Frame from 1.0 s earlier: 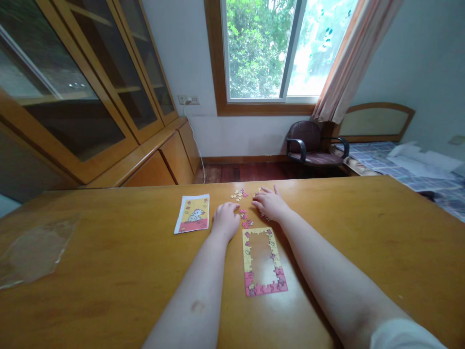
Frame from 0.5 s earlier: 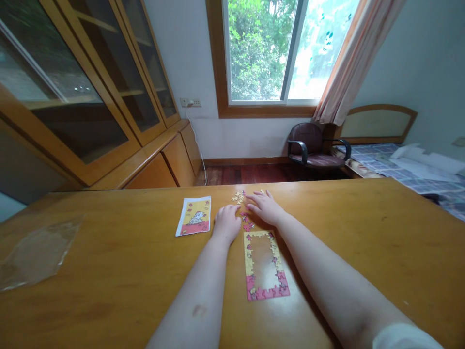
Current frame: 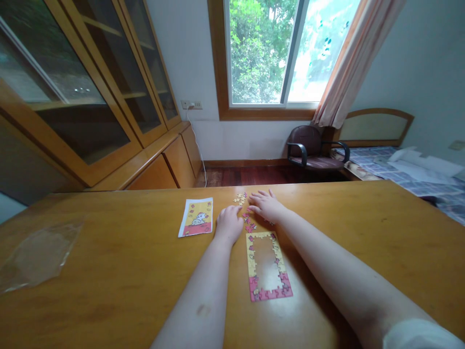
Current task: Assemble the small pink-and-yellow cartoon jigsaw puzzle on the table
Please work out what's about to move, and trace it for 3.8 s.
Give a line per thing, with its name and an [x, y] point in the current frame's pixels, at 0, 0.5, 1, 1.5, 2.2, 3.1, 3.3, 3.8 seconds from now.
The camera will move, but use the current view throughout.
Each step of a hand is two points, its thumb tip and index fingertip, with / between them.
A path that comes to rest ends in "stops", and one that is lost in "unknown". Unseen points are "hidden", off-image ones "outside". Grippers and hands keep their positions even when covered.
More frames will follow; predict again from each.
bunch of yellow puzzle pieces: [240, 199] [240, 199] [240, 200] [253, 195] [262, 197] [259, 197] [257, 195] [256, 202]
right hand: [248, 207]/[247, 198] [249, 214]/[248, 215] [236, 212]/[232, 202] [250, 201]/[247, 192] [270, 196]/[269, 188] [264, 203]/[261, 187] [254, 199]/[250, 188] [257, 195]/[252, 186]

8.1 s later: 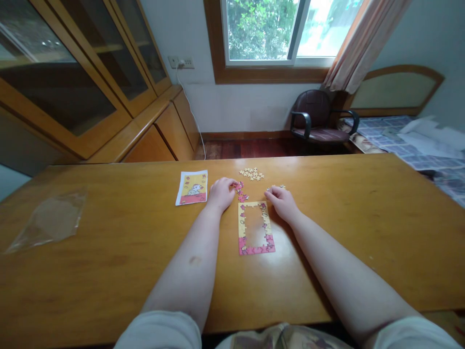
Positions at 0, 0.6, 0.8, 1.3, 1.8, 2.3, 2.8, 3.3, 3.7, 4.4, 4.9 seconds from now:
left hand: [234, 189]/[238, 186] [240, 191]/[245, 190] [244, 193]/[245, 191] [247, 198]/[246, 197] [243, 193]/[243, 190] [242, 193]/[243, 187] [242, 192]/[242, 192] [241, 194]/[244, 194] [240, 189]/[240, 190] [233, 188]/[234, 187] [235, 188]/[239, 189]

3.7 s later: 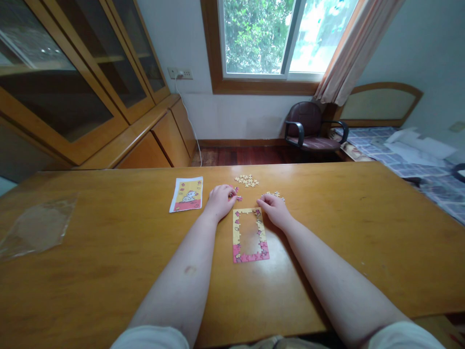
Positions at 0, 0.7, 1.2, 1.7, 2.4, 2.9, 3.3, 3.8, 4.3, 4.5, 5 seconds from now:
pink puzzle piece with dark markings: hidden hidden hidden [232, 196] [236, 194] [251, 198] [255, 203] [244, 238] [239, 247] stops
left hand: [235, 196]/[236, 197] [229, 195]/[230, 194] [230, 195]/[234, 196] [235, 199]/[234, 196] [236, 195]/[238, 194] [252, 198]/[247, 197] [256, 200]/[251, 200] [228, 220]/[231, 221] [238, 254]/[238, 241] stops
right hand: [258, 201]/[263, 208] [258, 201]/[263, 208] [258, 202]/[263, 208] [258, 201]/[263, 208] [257, 202]/[262, 209] [253, 207]/[255, 201] [255, 204]/[255, 202] [248, 239]/[249, 234] [249, 249]/[252, 245] stops

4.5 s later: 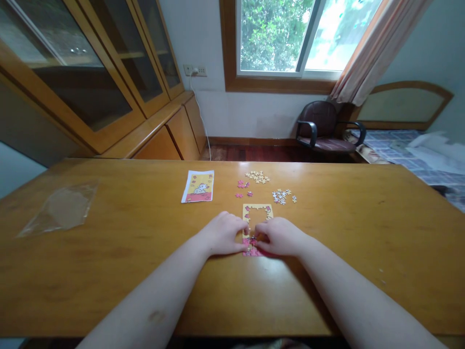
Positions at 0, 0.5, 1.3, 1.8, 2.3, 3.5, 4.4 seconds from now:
pink-and-yellow puzzle border: [259, 229] [259, 229] [259, 229] [259, 229] [259, 229] [256, 221] [253, 218]
plain pink puzzle piece: [239, 196] [239, 196] [239, 196] [239, 196] [239, 196] [228, 201] [228, 205]
left hand: [247, 249]/[246, 237] [249, 245]/[248, 239] [249, 246]/[248, 240] [244, 235]/[244, 231] [243, 236]/[244, 230] [228, 204]/[230, 197] [227, 206]/[229, 207]
right hand: [257, 244]/[259, 240] [258, 242]/[260, 239] [258, 243]/[256, 238] [260, 245]/[253, 247] [257, 232]/[256, 231] [251, 222]/[250, 204] [252, 218]/[251, 200]

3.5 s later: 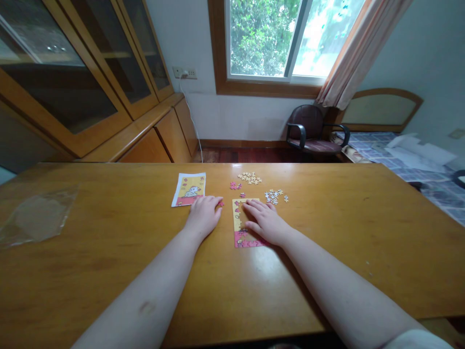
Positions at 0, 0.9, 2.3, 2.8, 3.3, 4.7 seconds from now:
plain pink puzzle piece: [221, 204] [221, 208] [241, 218] [241, 229] [242, 231] [241, 233]
left hand: [220, 207]/[222, 200] [220, 209]/[222, 210] [240, 216]/[236, 214] [232, 216]/[232, 214] [233, 228]/[235, 228] [233, 234]/[241, 235]
right hand: [244, 223]/[243, 205] [245, 219]/[244, 201] [245, 220]/[247, 221] [247, 227]/[248, 231] [249, 235]/[250, 237] [248, 237]/[248, 238]

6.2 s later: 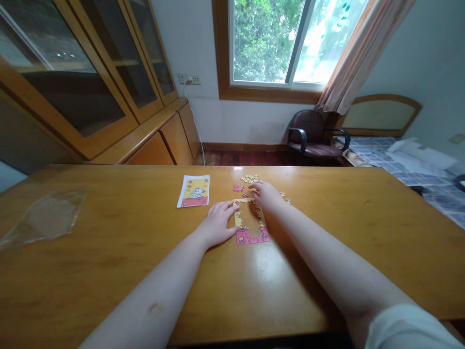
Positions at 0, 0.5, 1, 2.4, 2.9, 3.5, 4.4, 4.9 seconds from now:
bunch of pink puzzle pieces: [239, 189] [245, 192] [265, 205] [269, 210] stops
right hand: [252, 192]/[247, 190] [245, 193]/[237, 191] [267, 206]/[257, 201] [281, 208]/[280, 210] [279, 216]/[274, 217] [282, 213]/[276, 214] [278, 219]/[280, 220] [278, 223]/[276, 223]

